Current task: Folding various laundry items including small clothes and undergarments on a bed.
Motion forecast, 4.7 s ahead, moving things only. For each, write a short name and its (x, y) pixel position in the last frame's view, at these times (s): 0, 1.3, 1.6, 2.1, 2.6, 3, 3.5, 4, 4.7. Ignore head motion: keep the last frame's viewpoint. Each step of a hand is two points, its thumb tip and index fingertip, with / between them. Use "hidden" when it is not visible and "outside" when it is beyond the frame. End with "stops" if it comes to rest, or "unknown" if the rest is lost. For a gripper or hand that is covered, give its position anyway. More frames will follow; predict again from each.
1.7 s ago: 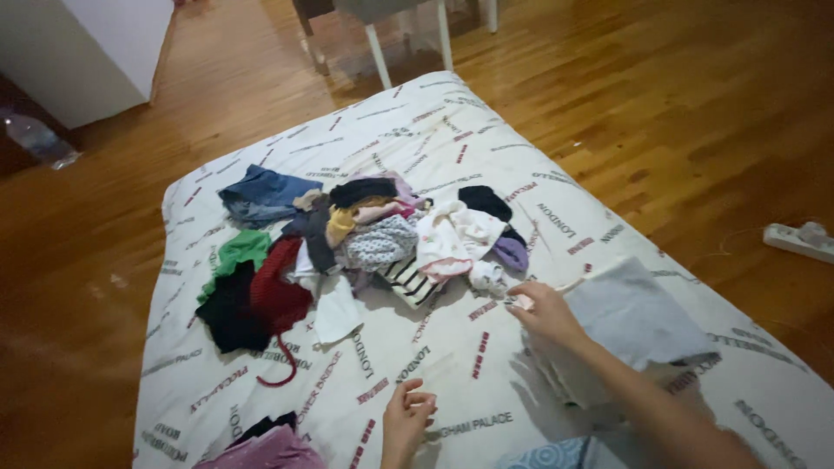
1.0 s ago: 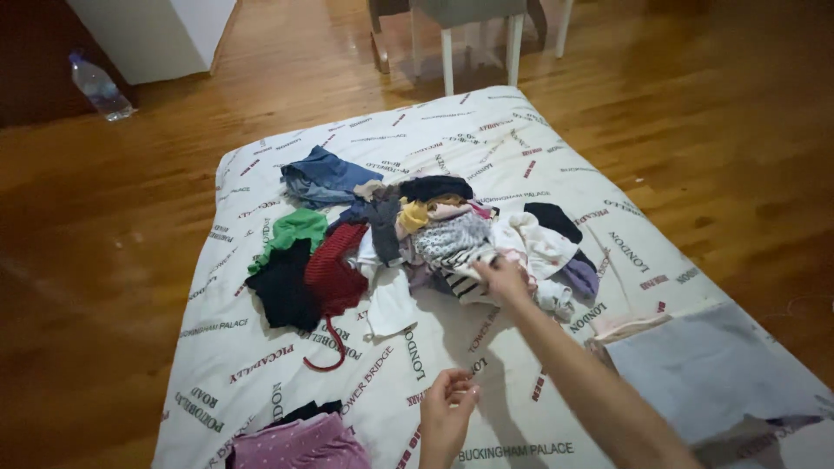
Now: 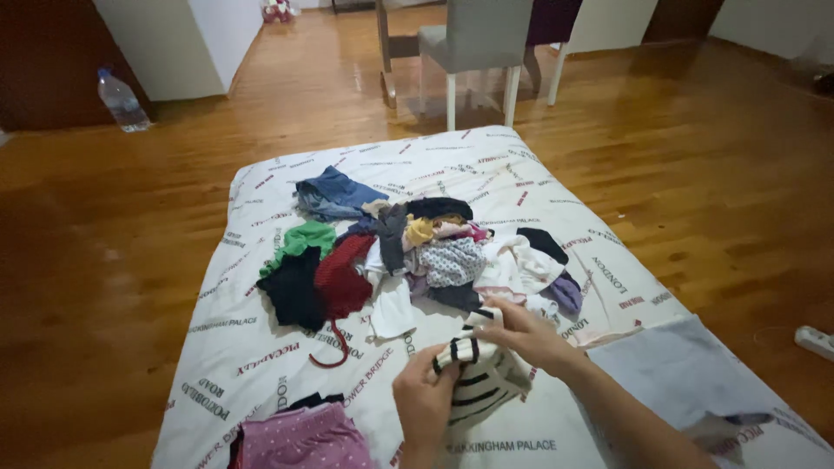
black and white striped tank top: (480, 375) (476, 384) (459, 409) (466, 417) (471, 414) (465, 376) (466, 407) (495, 397) (493, 391)
left hand: (449, 360)/(444, 343) (393, 376)/(405, 390) (398, 416)/(373, 424) (394, 428)/(375, 423) (434, 371)/(400, 362) (413, 307)/(409, 306) (409, 414)/(415, 406) (461, 391)/(432, 360) (528, 427)/(499, 390)
right hand: (481, 336)/(481, 310) (496, 246)/(506, 236) (506, 346)/(516, 336) (545, 416)/(541, 390) (486, 336)/(488, 336) (480, 297)/(476, 290) (506, 422)/(500, 415) (493, 393)/(478, 389) (513, 384)/(532, 377)

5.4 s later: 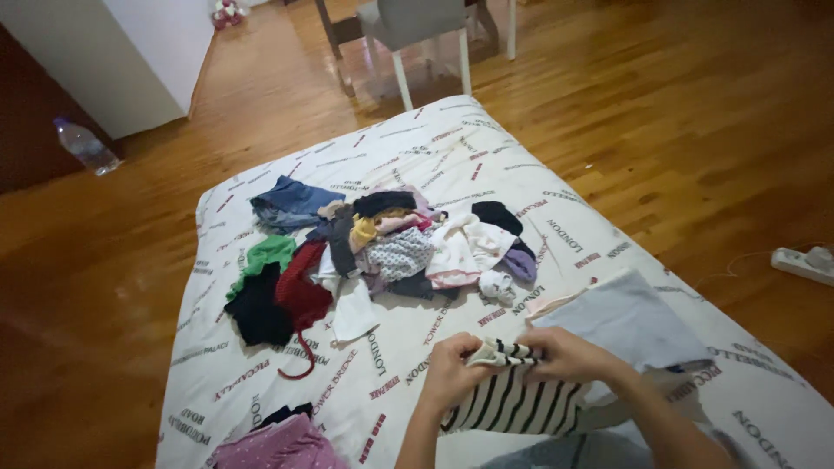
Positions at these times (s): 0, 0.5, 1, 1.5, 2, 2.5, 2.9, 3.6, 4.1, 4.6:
black and white striped tank top: (511, 391) (613, 329) (615, 339) (625, 329) stops
plain white top: (353, 310) (353, 310) (353, 310) (353, 310) (353, 310) (358, 304) (358, 336) (387, 354) (390, 286) (443, 415)
left hand: (499, 369)/(489, 356) (556, 303)/(560, 302) (571, 325)/(551, 312) (450, 381)/(435, 364) (390, 377)/(382, 373) (368, 372)/(359, 364) (374, 368)/(363, 352) (346, 371)/(352, 351) (310, 330)/(303, 312) (379, 441)/(376, 435)
right hand: (527, 381)/(515, 358) (633, 273)/(636, 260) (581, 334)/(597, 292) (580, 314)/(593, 291) (409, 350)/(410, 346) (357, 337)/(352, 329) (387, 361)/(379, 344) (429, 299)/(428, 292) (485, 221)/(479, 219) (517, 365)/(510, 357)

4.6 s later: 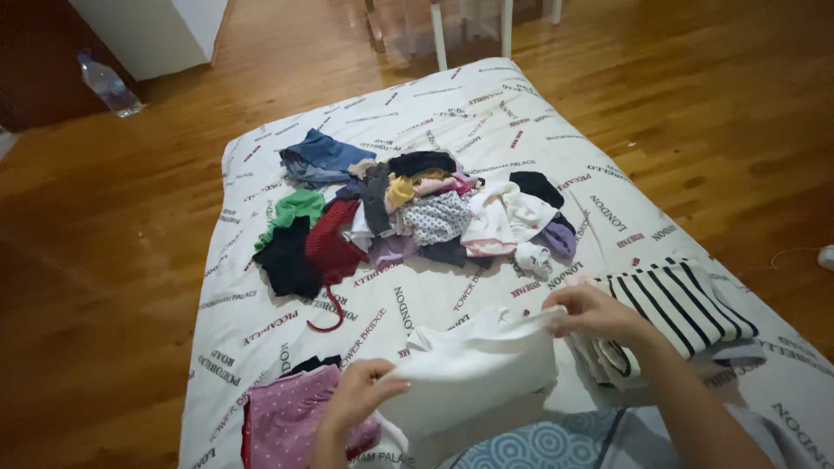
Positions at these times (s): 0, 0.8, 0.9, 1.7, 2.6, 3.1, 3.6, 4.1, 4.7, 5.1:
plain white top: (472, 371) (460, 336) (459, 333) (470, 271) (564, 333) (666, 306) (682, 312) (640, 302) stops
gray dot-patterned shorts: (434, 218) (434, 218) (434, 218) (434, 218) (434, 218) (434, 218) (434, 218) (434, 218) (437, 207) (434, 242)
left hand: (407, 390)/(402, 385) (435, 414)/(415, 356) (428, 399)/(420, 372) (476, 295)/(461, 272) (538, 354)/(533, 321) (600, 295)/(593, 287) (618, 315)/(592, 275) (489, 348)/(474, 323) (428, 335)/(423, 326) (436, 337)/(430, 328)
right hand: (552, 330)/(545, 322) (529, 379)/(522, 339) (530, 361)/(521, 342) (488, 288)/(473, 277) (552, 298)/(548, 286) (678, 263)/(685, 272) (623, 307)/(640, 265) (609, 312)/(606, 288) (457, 226)/(459, 217) (458, 284)/(454, 287)

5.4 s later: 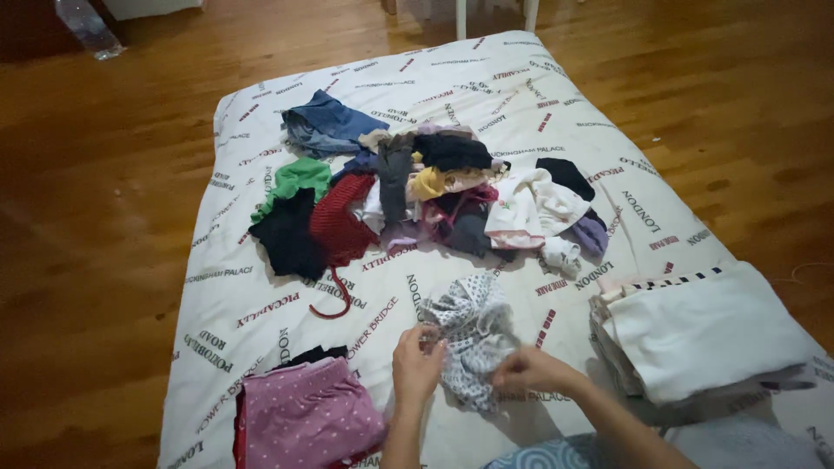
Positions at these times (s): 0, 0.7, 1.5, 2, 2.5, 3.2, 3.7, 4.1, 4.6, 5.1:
gray dot-patterned shorts: (469, 339) (467, 330) (483, 355) (519, 358) (513, 316) (483, 317) (452, 309) (472, 356) (465, 240) (472, 329)
left hand: (443, 342)/(434, 331) (465, 360)/(449, 333) (443, 345)/(431, 326) (503, 388)/(496, 338) (410, 340)/(404, 316) (368, 333)/(379, 318) (477, 323)/(445, 275) (448, 334)/(443, 286) (419, 246)/(416, 216) (458, 403)/(468, 395)
right hand: (496, 382)/(493, 381) (507, 314)/(511, 303) (448, 319)/(445, 310) (496, 302)/(498, 289) (569, 227)/(571, 214) (573, 222)/(561, 225) (484, 324)/(463, 302) (502, 327)/(495, 275) (524, 226)/(513, 199) (509, 379)/(498, 369)

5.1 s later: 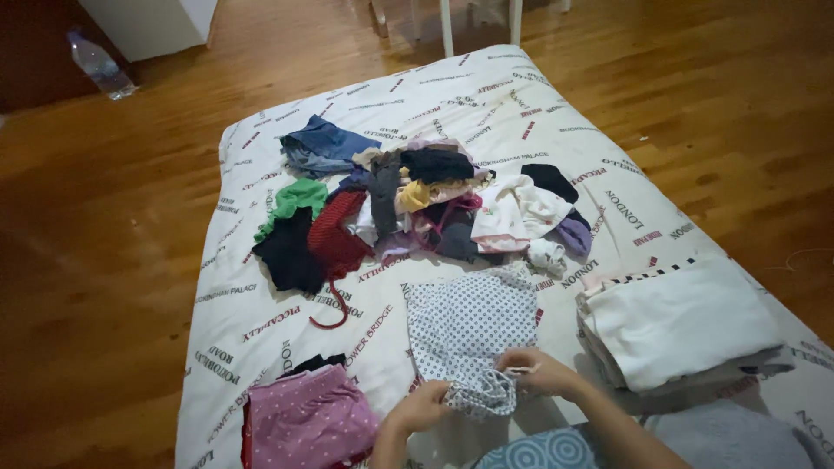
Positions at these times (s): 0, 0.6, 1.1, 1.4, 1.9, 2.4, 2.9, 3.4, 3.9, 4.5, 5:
gray dot-patterned shorts: (469, 336) (457, 359) (448, 349) (450, 337) (439, 326) (536, 313) (688, 312) (709, 317) (701, 312) stops
white floral shorts with pink trim: (517, 214) (517, 214) (517, 214) (517, 214) (517, 214) (517, 214) (517, 214) (517, 214) (517, 214) (517, 214) (498, 206)
left hand: (459, 409)/(469, 401) (461, 417)/(471, 411) (452, 397)/(458, 394) (425, 335)/(423, 336) (421, 325)/(406, 330) (487, 309)/(501, 314) (629, 316)/(604, 300) (600, 335)/(576, 307) (449, 360)/(445, 349) (457, 343)/(457, 333) (457, 348)/(455, 337)
right hand: (509, 383)/(498, 374) (466, 332)/(467, 317) (503, 419)/(476, 366) (480, 330)/(479, 313) (450, 314)/(455, 319) (558, 294)/(544, 303) (701, 293)/(746, 260) (630, 301)/(656, 262) (616, 280)/(627, 265) (526, 235)/(529, 231) (524, 190)/(523, 184)

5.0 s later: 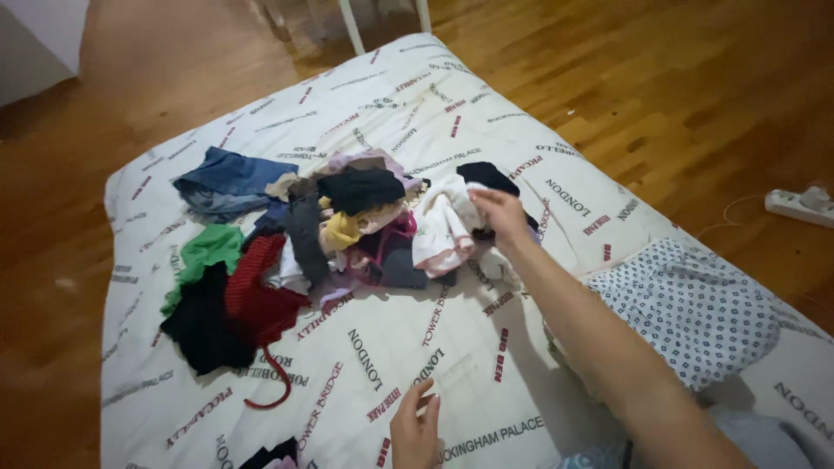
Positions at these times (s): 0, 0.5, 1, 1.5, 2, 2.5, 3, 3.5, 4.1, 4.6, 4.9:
white floral shorts with pink trim: (447, 224) (425, 333) (416, 398) (408, 360) (401, 385) (392, 383) (396, 351) (419, 384) (411, 398) (401, 393) (402, 387)
left hand: (434, 398)/(429, 382) (348, 349)/(303, 315) (341, 387)/(329, 371) (253, 354)/(249, 339) (332, 300)/(292, 262) (260, 293)/(290, 302) (375, 416)/(393, 420) (444, 460)/outside (444, 464)/(455, 462) (394, 424)/(408, 419) (366, 390)/(359, 379)
right hand: (472, 200)/(470, 192) (402, 290)/(379, 290) (445, 281)/(435, 258) (469, 216)/(460, 200) (413, 297)/(381, 271) (404, 256)/(395, 256) (476, 348)/(451, 331) (460, 323)/(450, 313) (425, 395)/(414, 393) (473, 425)/(440, 387) (415, 344)/(410, 335)

